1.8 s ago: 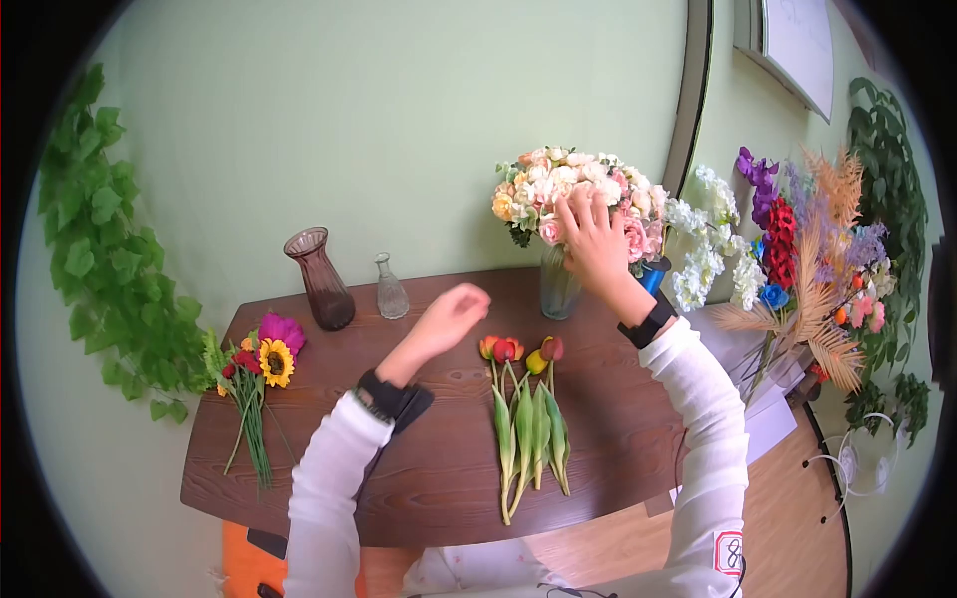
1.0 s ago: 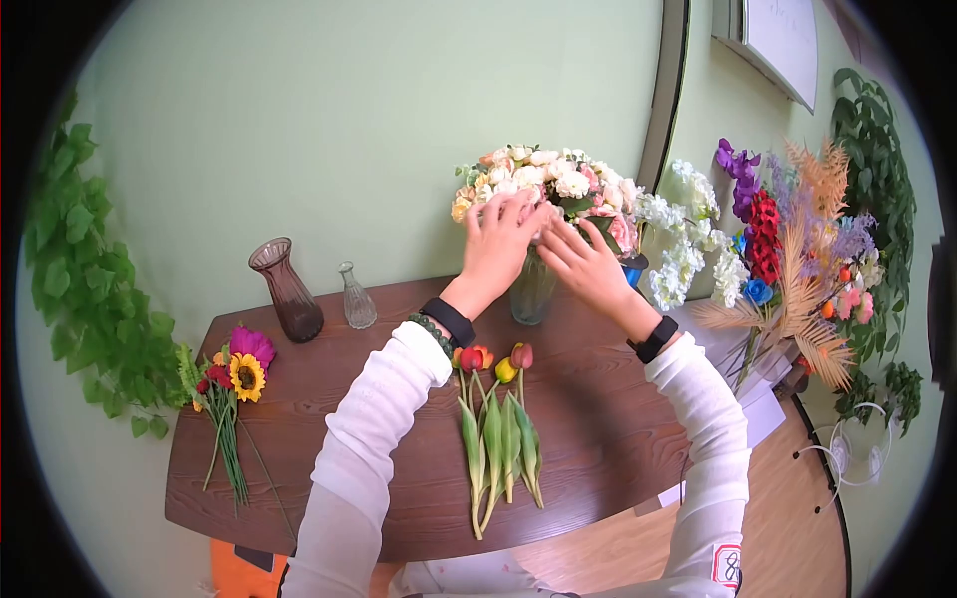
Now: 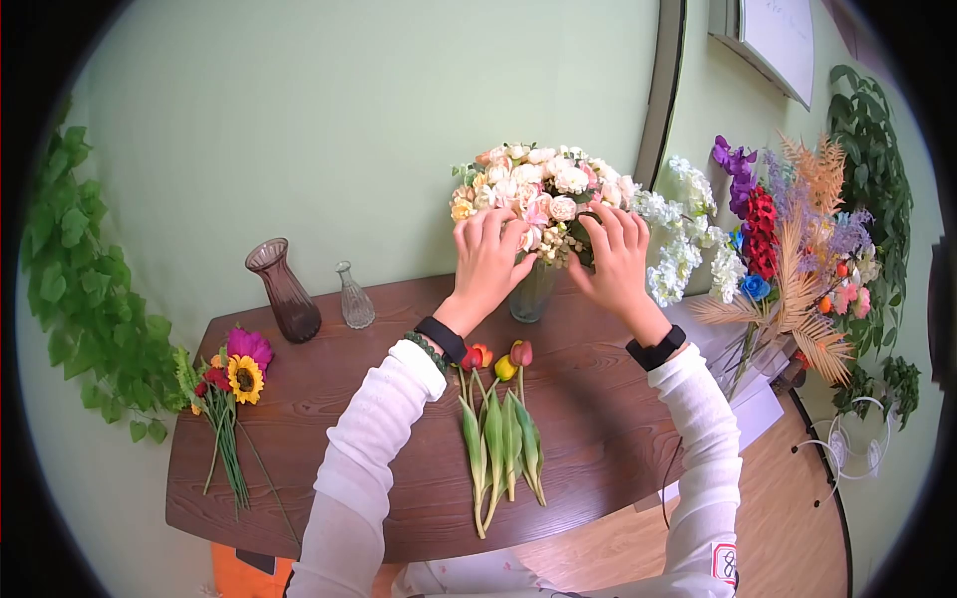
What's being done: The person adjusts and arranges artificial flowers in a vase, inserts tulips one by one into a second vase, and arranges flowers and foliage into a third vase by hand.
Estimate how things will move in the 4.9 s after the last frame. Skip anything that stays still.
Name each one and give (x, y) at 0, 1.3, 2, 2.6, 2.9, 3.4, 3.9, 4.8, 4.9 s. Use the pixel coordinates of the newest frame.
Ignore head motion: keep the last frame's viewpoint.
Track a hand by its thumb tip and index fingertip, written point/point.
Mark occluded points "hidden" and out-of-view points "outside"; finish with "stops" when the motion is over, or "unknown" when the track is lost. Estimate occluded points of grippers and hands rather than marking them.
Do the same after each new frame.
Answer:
left hand: (527, 255)/(524, 227) (523, 253)/(528, 246) (484, 248)/(478, 208) (466, 251)/(460, 209) (477, 254)/(468, 213) (527, 249)/(542, 219) (522, 257)/(538, 231) (481, 260)/(473, 225) (462, 261)/(453, 227)
right hand: (577, 253)/(585, 219) (557, 175)/(552, 176) (610, 199)/(608, 183) (637, 223)/(640, 206) (616, 232)/(625, 208) (576, 224)/(578, 198) (570, 222)/(568, 214) (527, 184)/(523, 173) (522, 192)/(517, 181)

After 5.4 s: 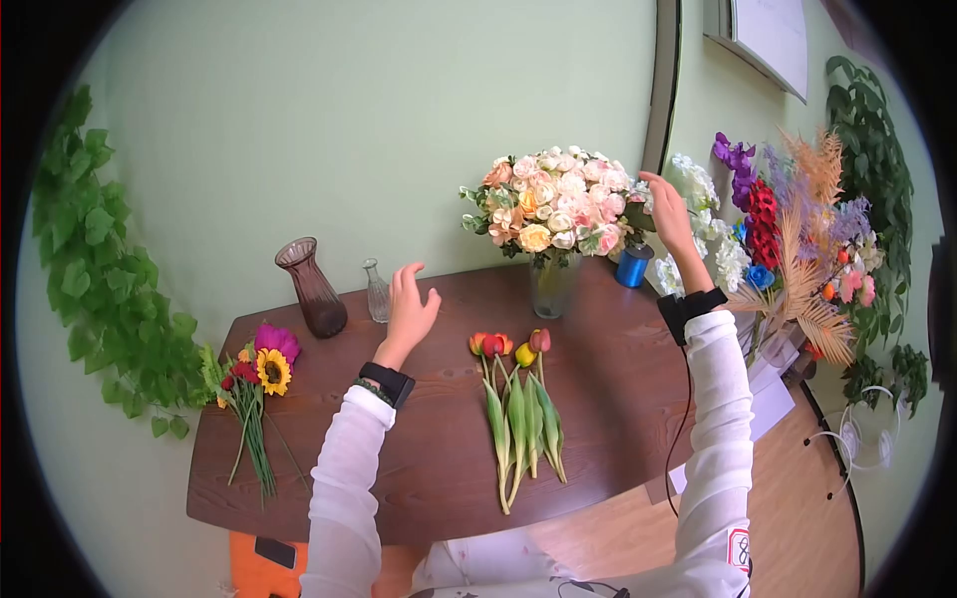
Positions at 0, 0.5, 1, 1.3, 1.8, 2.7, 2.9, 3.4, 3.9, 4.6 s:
pink and cream rose bouquet: (556, 202) (559, 205) (571, 206) (576, 208) (562, 203) stops
left hand: (431, 292)/(418, 267) (417, 332)/(405, 309) (431, 340)/(421, 318) (432, 343)/(424, 323) (431, 367)/(430, 359) (434, 369)/(430, 365) (434, 369)/(430, 365) (421, 376)/(421, 375) (314, 444)/(310, 431) (277, 425)/(246, 411)
right hand: (655, 184)/(643, 175) (639, 235)/(634, 217) (609, 257)/(613, 231) (604, 274)/(601, 257) (555, 272)/(578, 248) (526, 252)/(557, 235) (531, 254)/(558, 239) (560, 294)/(567, 284) (561, 445)/(560, 463) (577, 446)/(571, 465)

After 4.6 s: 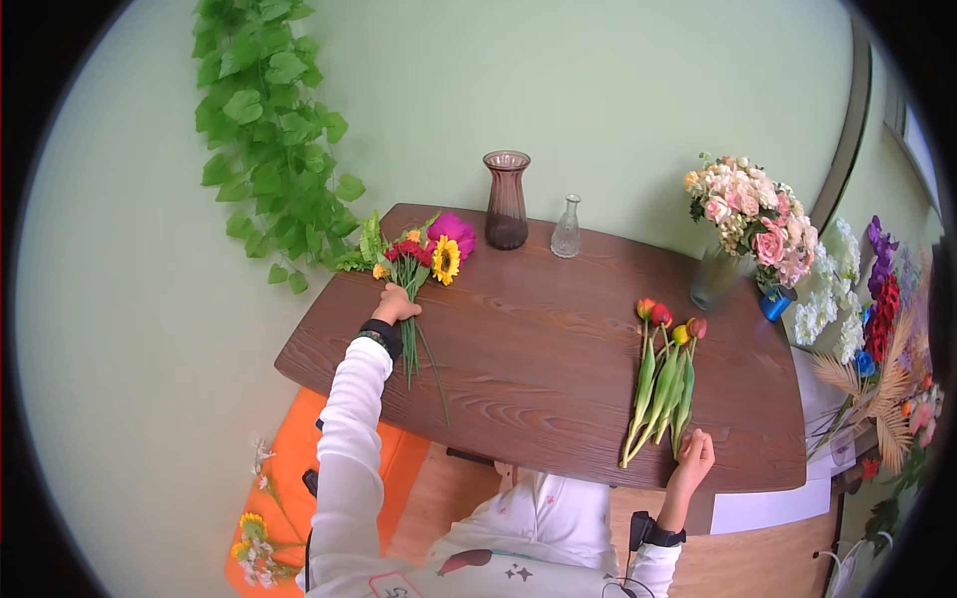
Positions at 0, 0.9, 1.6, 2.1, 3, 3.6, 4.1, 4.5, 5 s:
mixed flower bunch with sunflower and ferns: (410, 269) (524, 316) (552, 309) stops
ribbed purple glass vase: (505, 202) (505, 202) (505, 202) (505, 202) (505, 202) (505, 202) (506, 205) (507, 207) (596, 243)
left hand: (420, 312)/(389, 289) (531, 369)/(509, 348) (551, 357)/(546, 372) (547, 352)/(548, 365) (536, 337)/(538, 346) (521, 235)/(522, 234) (523, 185)/(480, 173) (519, 187)/(498, 171) (602, 210)/(597, 200)

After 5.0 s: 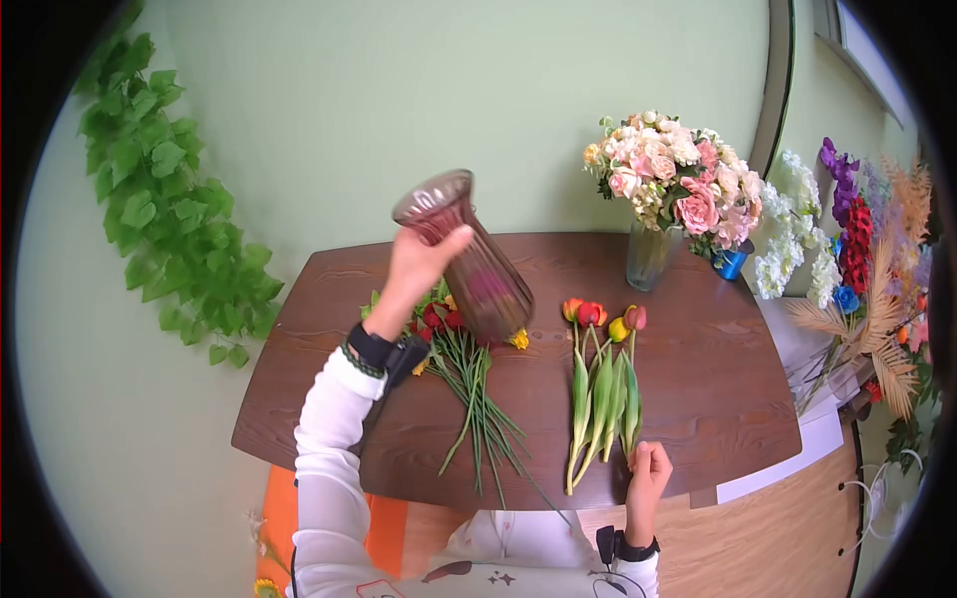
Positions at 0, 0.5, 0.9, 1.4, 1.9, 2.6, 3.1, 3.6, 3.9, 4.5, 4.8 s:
ribbed purple glass vase: (474, 266) (525, 350) (535, 347) stops
red tulip: (603, 384) (603, 384) (603, 384) (603, 384) (603, 389) (628, 327) (451, 193) (450, 190) (489, 250) (499, 286) (504, 290)
yellow tulip: hidden hidden hidden (631, 386) (633, 401) (659, 421) (645, 451) stops
dusky pink tulip: (631, 389) (631, 389) (631, 389) (631, 389) (639, 398) (670, 424) (652, 454) stops
left hand: (466, 230)/(462, 219) (541, 334)/(534, 311) (550, 338)/(540, 308) (528, 356)/(488, 320) (610, 426)/(617, 407) (625, 402)/(618, 394) (485, 218)/(458, 191) (497, 229)/(474, 189) (510, 255)/(500, 231) (482, 257)/(504, 269) (480, 263)/(502, 272)

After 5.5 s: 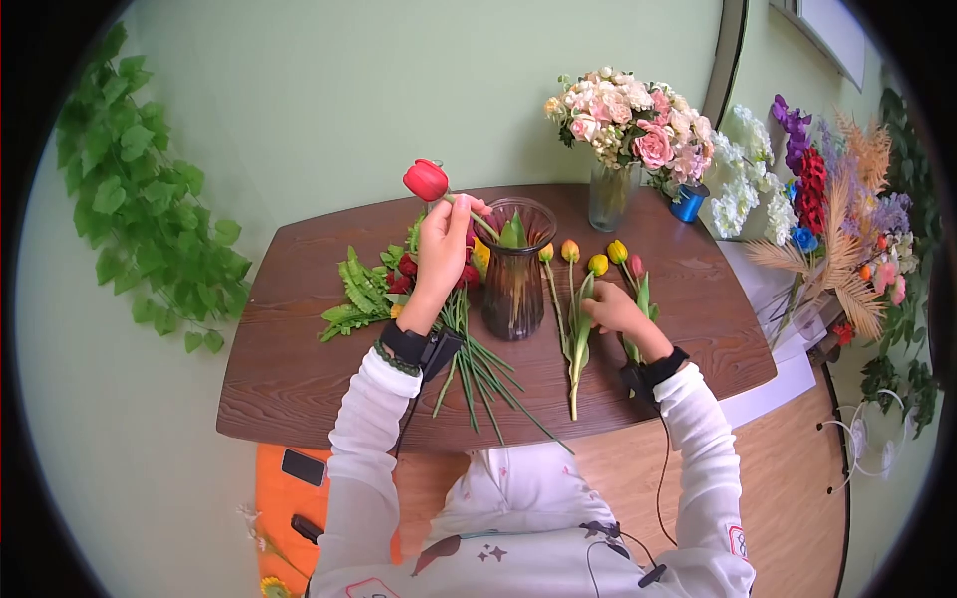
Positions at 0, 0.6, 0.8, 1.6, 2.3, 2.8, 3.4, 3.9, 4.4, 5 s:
yellow tulip: (580, 329) (599, 332) (599, 331) (632, 301) (658, 196) (625, 118) (562, 179) (548, 199) (541, 209) (549, 209)
orange tulip: (571, 306) (590, 310) (589, 309) (603, 309) stops
left hand: (463, 196)/(481, 209) (463, 196)/(481, 209) (464, 196)/(480, 212) (474, 205)/(485, 208) (471, 206)/(482, 210) (470, 207)/(480, 211) stops
right hand: (582, 304)/(585, 303) (597, 300)/(610, 298) (594, 300)/(607, 303) (662, 255)/(654, 266) (717, 162)/(700, 165) (637, 84)/(632, 92) (549, 174)/(562, 177) (536, 207)/(548, 210) (531, 210)/(545, 217) (542, 200)/(554, 215)

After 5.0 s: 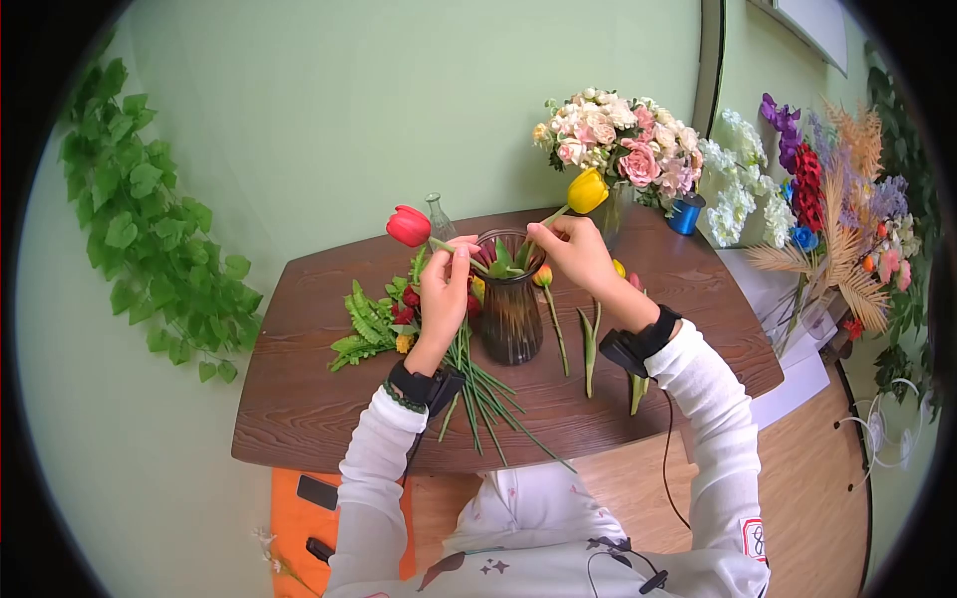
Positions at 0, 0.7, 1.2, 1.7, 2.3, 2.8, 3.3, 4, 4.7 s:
yellow tulip: (636, 371) (636, 371) (636, 371) (657, 342) (662, 303) (620, 307) (577, 274) (548, 192) (506, 233)
left hand: (462, 247)/(476, 249) (471, 255)/(473, 247) (473, 286)/(458, 261) (476, 305)/(458, 276) (523, 346)/(527, 349) (584, 386)/(588, 387) (491, 301)/(494, 292) (486, 264)/(503, 249) (483, 255)/(498, 242)
right hand: (530, 229)/(543, 242) (624, 276)/(628, 276) (648, 309)/(655, 316) (663, 318)/(666, 327) (670, 288)/(666, 284) (633, 295)/(621, 289) (721, 203)/(686, 212) (643, 146)/(616, 157) (509, 220)/(513, 229)

